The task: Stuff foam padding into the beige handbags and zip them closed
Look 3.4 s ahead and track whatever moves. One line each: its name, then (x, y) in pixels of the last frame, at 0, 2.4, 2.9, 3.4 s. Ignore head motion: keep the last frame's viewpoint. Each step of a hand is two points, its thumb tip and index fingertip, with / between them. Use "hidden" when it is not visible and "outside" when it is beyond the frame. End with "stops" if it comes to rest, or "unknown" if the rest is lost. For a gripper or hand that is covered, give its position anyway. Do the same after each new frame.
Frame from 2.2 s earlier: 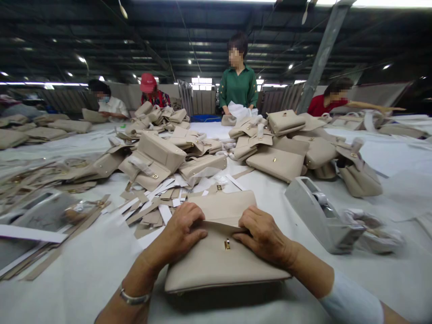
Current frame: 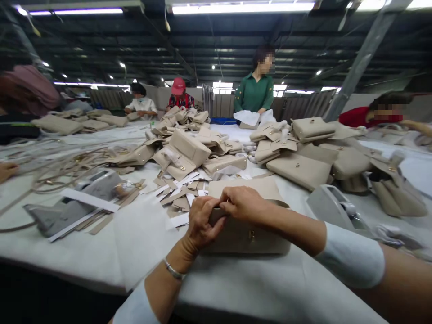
thin white wrapping sheet: (144, 238) outside hidden hidden
right hand: (225, 204)/(224, 204) outside unknown

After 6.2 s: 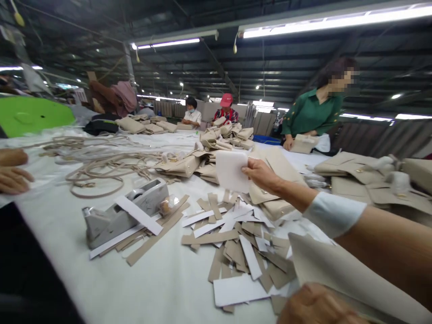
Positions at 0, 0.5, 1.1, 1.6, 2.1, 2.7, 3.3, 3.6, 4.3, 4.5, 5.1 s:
white foam pad: (233, 170) hidden outside outside hidden hidden hidden hidden outside outside outside

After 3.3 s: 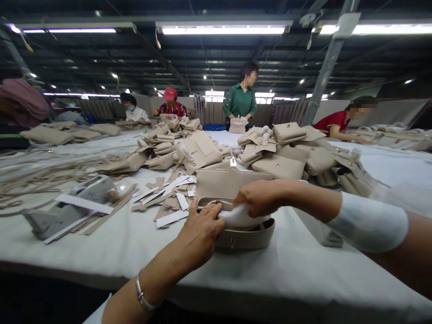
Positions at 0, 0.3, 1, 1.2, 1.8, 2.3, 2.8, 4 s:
beige handbag with gold clasp: (236, 229) (234, 227) (234, 226) (232, 223) (235, 223) (233, 221) (231, 219) (228, 226)
white foam pad: (242, 216) (239, 213) (232, 207) (232, 203) (228, 208) (229, 209) hidden (216, 213)
left hand: (214, 231)/(224, 229) (216, 234)/(223, 230) (222, 220)/(216, 218) (222, 218)/(218, 223) (225, 215)/(221, 221) (223, 219)/(218, 224) (217, 212)/(214, 219) (211, 214)/(211, 216)

